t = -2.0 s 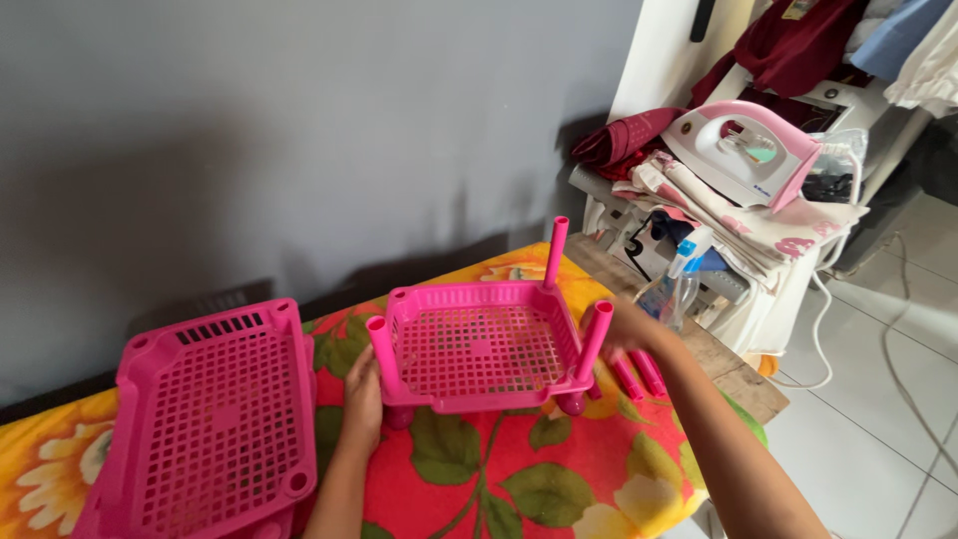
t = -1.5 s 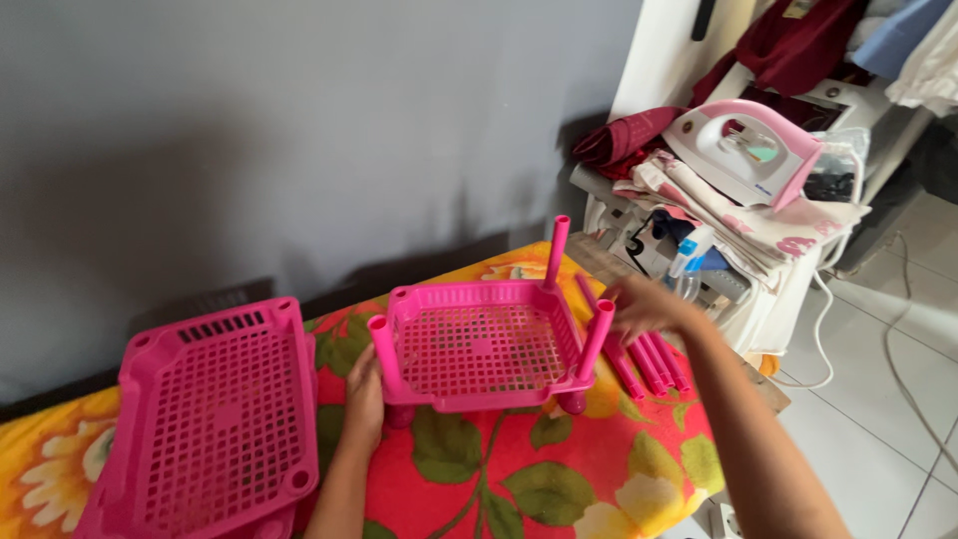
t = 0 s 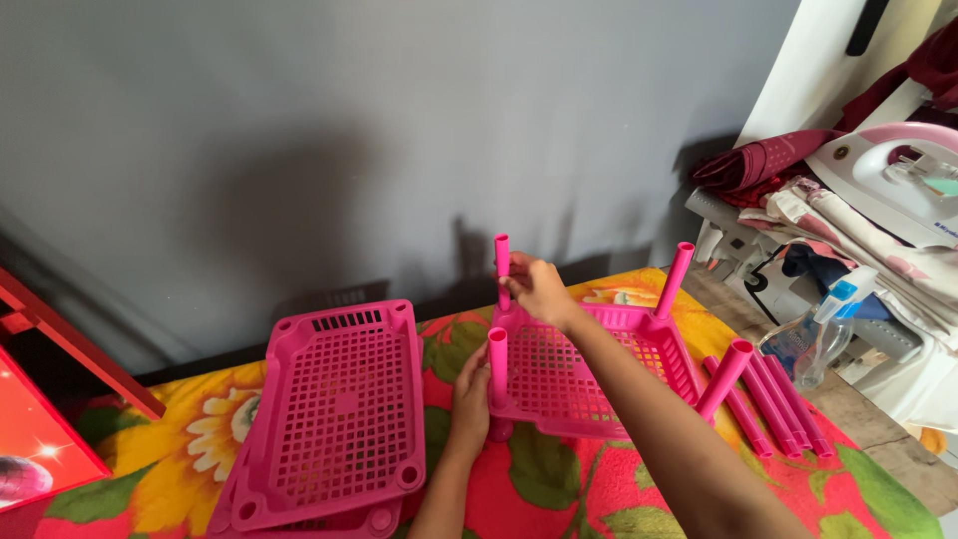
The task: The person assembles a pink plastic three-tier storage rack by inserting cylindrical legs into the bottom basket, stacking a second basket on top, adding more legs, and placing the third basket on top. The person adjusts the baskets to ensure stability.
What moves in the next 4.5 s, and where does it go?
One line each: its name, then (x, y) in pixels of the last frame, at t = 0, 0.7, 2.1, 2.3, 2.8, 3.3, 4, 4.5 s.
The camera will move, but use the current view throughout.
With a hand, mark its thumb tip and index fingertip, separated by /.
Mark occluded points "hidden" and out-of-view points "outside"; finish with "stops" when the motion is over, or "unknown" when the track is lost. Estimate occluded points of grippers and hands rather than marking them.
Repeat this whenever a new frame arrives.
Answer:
pink plastic basket tray: (346, 401) (346, 401) (346, 401) (346, 401) (339, 400) (327, 343) (570, 237) (540, 287)
pink cylindrical leg: (503, 271) (507, 278) (504, 291) (504, 291) (504, 291) (504, 291) (504, 291) hidden
left hand: (486, 367)/(493, 342) (485, 367)/(492, 344) (472, 385)/(476, 364) (473, 396)/(471, 371) (465, 403)/(451, 373) (429, 394)/(435, 375) (392, 303)/(358, 254) (395, 288)/(373, 239)
right hand: (501, 281)/(497, 267) (495, 279)/(513, 271) (507, 325)/(508, 323) (373, 498)/(364, 459) (395, 493)/(395, 475) (451, 446)/(439, 419) (775, 295)/(770, 263) (734, 313)/(715, 280)

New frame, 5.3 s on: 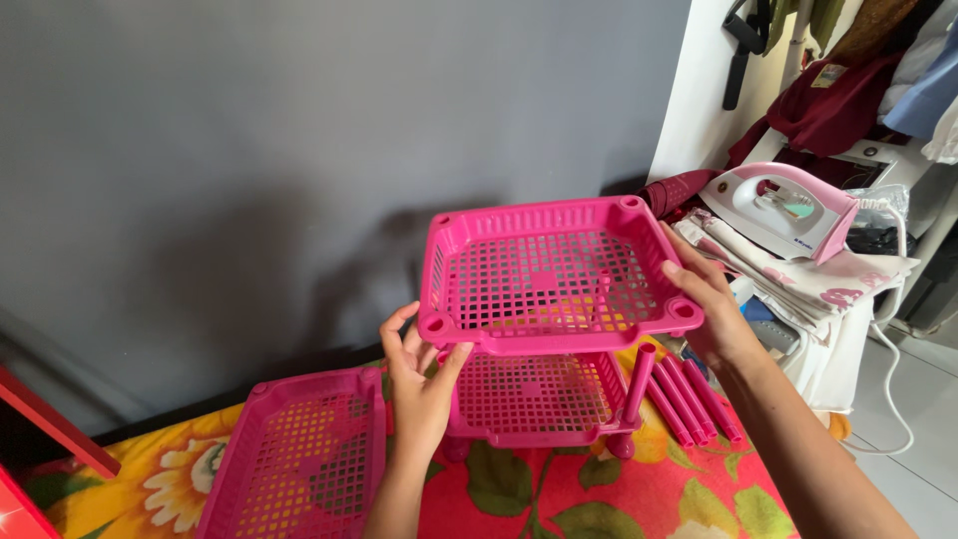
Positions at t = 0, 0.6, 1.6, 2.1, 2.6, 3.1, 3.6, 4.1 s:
pink plastic basket tray: (543, 280) (524, 286) (532, 299) (529, 305) stops
left hand: (465, 347)/(420, 308) (430, 335)/(419, 317) (426, 337)/(452, 350) (427, 337)/(454, 352) (430, 337)/(453, 360) (429, 339)/(443, 359) stops
right hand: (670, 262)/(654, 221) (645, 271)/(634, 254) (649, 281)/(636, 264) (643, 289)/(630, 274) (649, 309)/(619, 327) (642, 313)/(626, 339) (641, 314)/(623, 335) (654, 309)/(628, 334)

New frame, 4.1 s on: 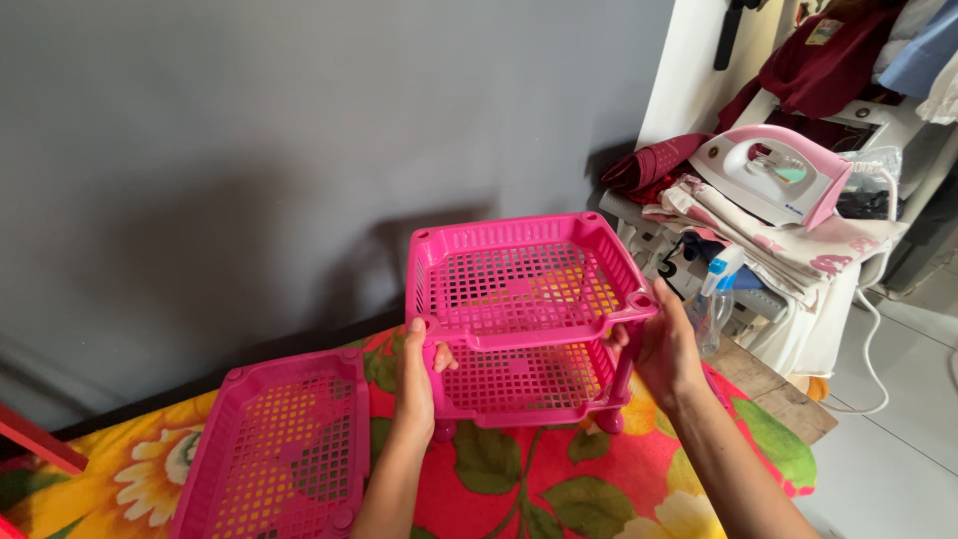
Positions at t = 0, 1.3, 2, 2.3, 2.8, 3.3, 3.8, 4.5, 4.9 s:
pink basket with feet and posts: (518, 368) (518, 368) (518, 368) (518, 368) (518, 368) (491, 390) (493, 372) (501, 404) (507, 415)
pink plastic basket tray: (519, 286) (514, 286) (517, 289) (516, 288) (515, 290) (516, 293) (504, 261) (494, 283) (493, 290)
left hand: (415, 321)/(433, 346) (411, 322)/(431, 345) (414, 320)/(433, 356) (414, 322)/(433, 357) (419, 322)/(431, 355) (415, 328)/(433, 359) (460, 327)/(443, 300) (436, 325)/(420, 294) (429, 327)/(404, 303)
right hand: (658, 287)/(630, 314) (645, 298)/(627, 330) (649, 300)/(630, 306) (647, 302)/(622, 312) (642, 305)/(631, 330) (643, 310)/(634, 335) (547, 347)/(556, 330) (629, 357)/(639, 347) (634, 323)/(578, 338)

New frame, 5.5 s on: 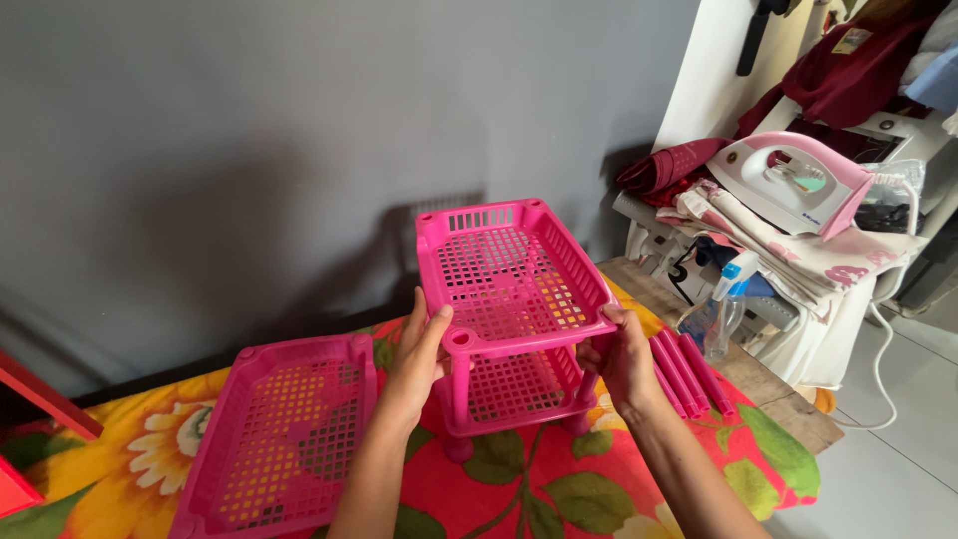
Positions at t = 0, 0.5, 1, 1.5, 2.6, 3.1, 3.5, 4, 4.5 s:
pink basket with feet and posts: (509, 383) (511, 351) (495, 347) (481, 367) (479, 369) (512, 367) (519, 452) (515, 376) (502, 370)
pink plastic basket tray: (503, 280) (527, 261) (490, 262) (478, 283) (479, 287) (511, 286) (533, 340) (522, 285) (504, 283)
pink cylindrical leg: (530, 260) (556, 271) (587, 283) (587, 351) (583, 359) (618, 345) hidden hidden hidden
left hand: (444, 310)/(419, 288) (452, 307)/(407, 276) (475, 321)/(460, 300) (373, 315)/(385, 293) (382, 325)/(396, 297) (343, 302)/(332, 281) (423, 319)/(458, 329) (508, 331)/(506, 305) (505, 343)/(523, 351)
right hand: (614, 311)/(597, 328) (609, 318)/(592, 317) (613, 307)/(614, 290) (600, 320)/(584, 290) (602, 288)/(579, 272) (637, 268)/(624, 276) (626, 230)/(600, 248) (732, 220)/(690, 221) (572, 341)/(587, 314)

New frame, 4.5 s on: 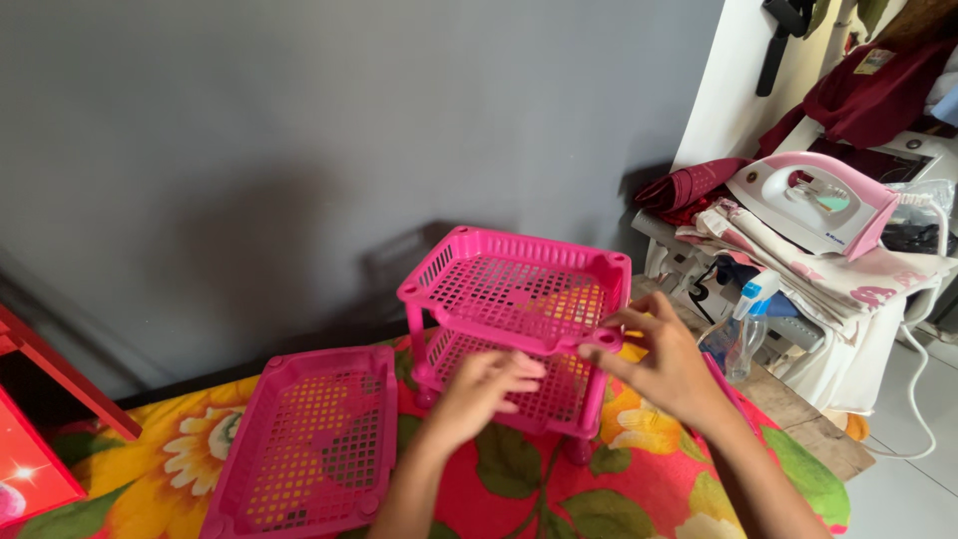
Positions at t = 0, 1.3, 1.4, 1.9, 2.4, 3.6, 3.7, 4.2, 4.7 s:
pink basket with feet and posts: (516, 382) (538, 359) stops
pink cylindrical leg: (705, 385) (705, 385) (713, 385) (704, 296) (681, 236) (670, 242) (674, 241) (678, 246) (666, 270)
left hand: (520, 355)/(538, 364) (454, 335)/(447, 309) (456, 334)/(443, 302) (475, 347)/(454, 289) stops
right hand: (585, 355)/(601, 328) (696, 316)/(696, 315) (682, 353)/(687, 355) (699, 313)/(707, 306) (673, 261)/(671, 245) (654, 270)/(673, 254) (665, 280)/(659, 242) (659, 265)/(672, 250) (680, 373)/(686, 372)

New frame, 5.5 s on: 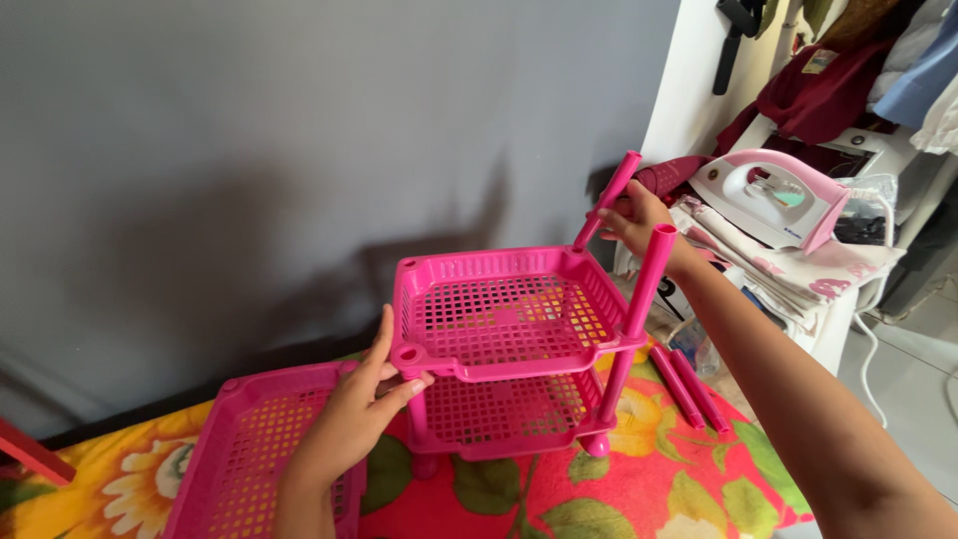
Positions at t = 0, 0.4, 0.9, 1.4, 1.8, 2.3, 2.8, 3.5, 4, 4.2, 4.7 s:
pink cylindrical leg: (606, 202) (592, 211) stops
pink cylindrical leg: (677, 386) (677, 386) (677, 386) (677, 386) (677, 386) (676, 390) (694, 267) (408, 220) (393, 223) stops
right hand: (601, 211)/(604, 198) (591, 228)/(595, 214) (580, 218)/(589, 209) (574, 221)/(579, 206) (590, 226)/(601, 222) (663, 383)/(677, 380) (695, 246)/(703, 234) (412, 221)/(420, 205) (402, 239)/(397, 228) (403, 242)/(417, 231) (400, 238)/(411, 228)

